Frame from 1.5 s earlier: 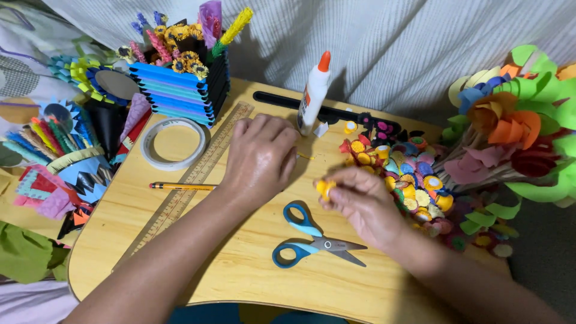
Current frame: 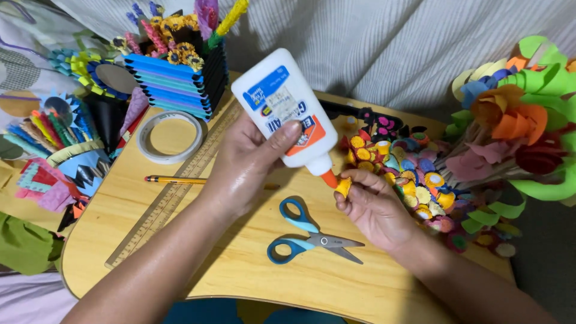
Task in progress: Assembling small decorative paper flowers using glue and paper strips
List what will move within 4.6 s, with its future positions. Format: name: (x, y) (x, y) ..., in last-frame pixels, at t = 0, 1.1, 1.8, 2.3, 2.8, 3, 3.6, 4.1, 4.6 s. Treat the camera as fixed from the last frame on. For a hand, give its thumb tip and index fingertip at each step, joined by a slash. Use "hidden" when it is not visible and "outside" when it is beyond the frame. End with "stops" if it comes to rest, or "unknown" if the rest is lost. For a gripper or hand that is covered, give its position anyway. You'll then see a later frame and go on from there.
white glue bottle with orange tip: (288, 112) (287, 117) (289, 124) (292, 127) (294, 130) (298, 139) (295, 139) (288, 138) (313, 170)
left hand: (294, 129)/(295, 114) (304, 145)/(303, 127) (310, 154)/(314, 142) (312, 159)/(314, 148) (315, 164)/(316, 148) (318, 175)/(319, 154) (317, 173)/(315, 153) (293, 136)/(291, 96) (334, 189)/(335, 174)
right hand: (352, 193)/(344, 175) (353, 198)/(343, 181) (355, 201)/(344, 184) (356, 202)/(344, 185) (355, 203)/(345, 187) (355, 203)/(341, 185) (354, 204)/(341, 187) (350, 204)/(350, 189) (346, 209)/(350, 199)

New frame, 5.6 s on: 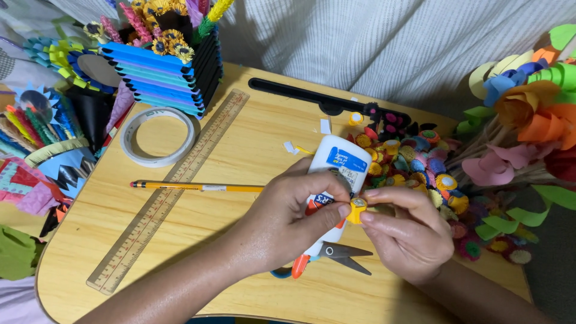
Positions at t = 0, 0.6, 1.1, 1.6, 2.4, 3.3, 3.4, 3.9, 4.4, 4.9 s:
white glue bottle with orange tip: (328, 193) (329, 188) (331, 188) (328, 188) (324, 178) (293, 128) (293, 129) (290, 128) (307, 142) (310, 107)
small yellow paper flower: (356, 211) (359, 208) (360, 209) (356, 207) (352, 206) (338, 211) (338, 211) (339, 210) (339, 208) (346, 202)
left hand: (347, 209)/(346, 212) (351, 212)/(346, 210) (352, 212)/(345, 212) (351, 206)/(343, 210) (335, 194)/(341, 201) (317, 164)/(279, 102) (317, 164)/(279, 100) (314, 160)/(275, 101) (329, 188)/(288, 122) (288, 123)/(305, 82)
right hand: (361, 217)/(363, 214) (357, 219)/(362, 218) (358, 219)/(362, 216) (358, 211)/(362, 213) (355, 215)/(362, 210) (338, 217)/(346, 212) (339, 217)/(346, 212) (341, 217)/(348, 211) (339, 216)/(348, 205) (345, 213)/(363, 209)

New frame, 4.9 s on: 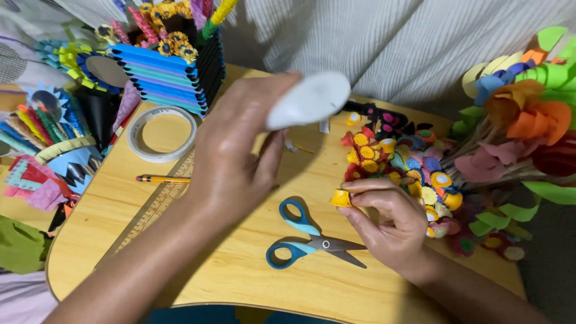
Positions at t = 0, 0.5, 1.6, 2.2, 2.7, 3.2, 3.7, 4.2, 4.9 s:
white glue bottle with orange tip: (301, 103) (304, 79) (301, 86) stops
small yellow paper flower: (340, 198) (335, 202) (353, 187) (352, 187) (349, 188) (345, 189) (345, 192) stops
left hand: (282, 119)/(297, 80) (291, 105)/(306, 99) (340, 127)/(345, 123) (348, 198)/(351, 181) (345, 193)/(350, 182) (336, 193)/(348, 182) (337, 187)/(348, 185) (341, 194)/(345, 190) (341, 195)/(347, 184)
right hand: (340, 208)/(357, 205) (334, 212)/(343, 203) (354, 199)/(373, 193) (355, 201)/(364, 189) (349, 197)/(358, 184) (345, 197)/(353, 184) (350, 197)/(351, 187) (341, 206)/(353, 188) (352, 205)/(355, 186)

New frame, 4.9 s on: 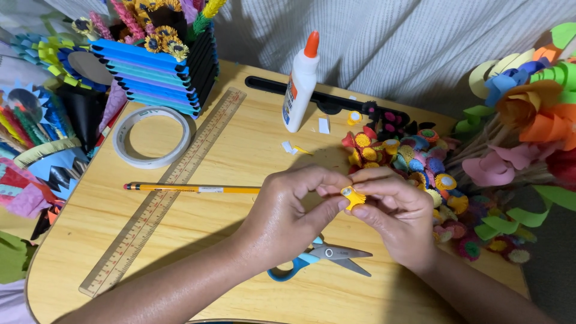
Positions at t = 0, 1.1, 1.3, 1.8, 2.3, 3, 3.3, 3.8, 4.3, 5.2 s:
small yellow paper flower: (353, 198) (349, 206) (346, 208) (346, 209) (351, 205) (356, 191) (359, 190) (364, 190) (369, 190) (361, 194)
left hand: (346, 201)/(352, 190) (344, 200)/(349, 195) (346, 201)/(351, 197) (347, 205)/(349, 202) (340, 207)/(349, 202) (305, 168)/(309, 176) (315, 179)/(315, 185) (333, 224)/(322, 208) (331, 232)/(310, 219) (338, 224)/(338, 194)
right hand: (355, 210)/(358, 190) (344, 216)/(352, 202) (342, 218)/(348, 204) (338, 223)/(351, 203) (349, 210)/(359, 171) (363, 194)/(355, 172) (364, 198)/(363, 181) (375, 192)/(369, 172) (379, 189)/(372, 162) (365, 207)/(380, 179)

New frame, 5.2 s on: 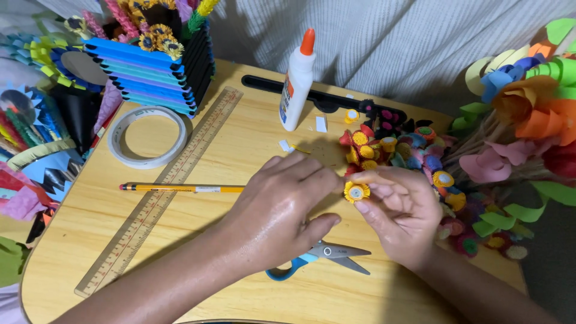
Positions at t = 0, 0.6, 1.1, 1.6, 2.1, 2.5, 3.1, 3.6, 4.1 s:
small yellow paper flower: (356, 192) (345, 195) (342, 194) (341, 196) (343, 199) (346, 200) hidden hidden (349, 211)
left hand: (334, 222)/(334, 191) (345, 206)/(336, 188) (343, 209)/(330, 188) (345, 209)/(333, 189) (339, 213)/(333, 193) (343, 213)/(334, 198) (350, 213)/(343, 213) (353, 216)/(348, 213) (356, 229)/(356, 203)
right hand: (361, 204)/(376, 176) (363, 197)/(360, 167) (387, 187)/(365, 178) (349, 213)/(362, 173) (348, 216)/(364, 179) (346, 214)/(364, 183) (334, 222)/(369, 183) (339, 221)/(388, 189) (358, 209)/(396, 174)

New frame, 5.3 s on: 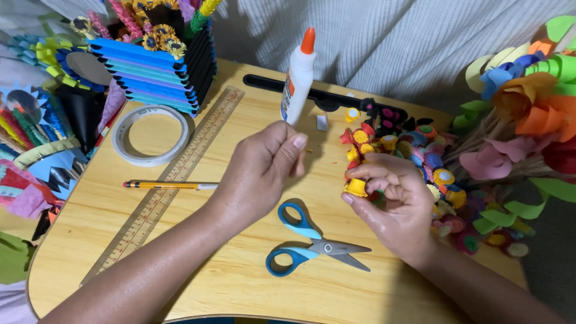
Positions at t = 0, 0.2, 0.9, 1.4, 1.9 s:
small yellow paper flower: (355, 188) (363, 178) (372, 107) (337, 105) (342, 115)
left hand: (304, 137)/(297, 167) (310, 141)/(288, 175) (313, 147)/(285, 171) (311, 154)/(282, 173) (312, 162)/(283, 174)
right hand: (345, 196)/(370, 169) (354, 187)/(372, 191) (374, 115)/(374, 99) (336, 115)/(333, 95) (344, 127)/(337, 110)

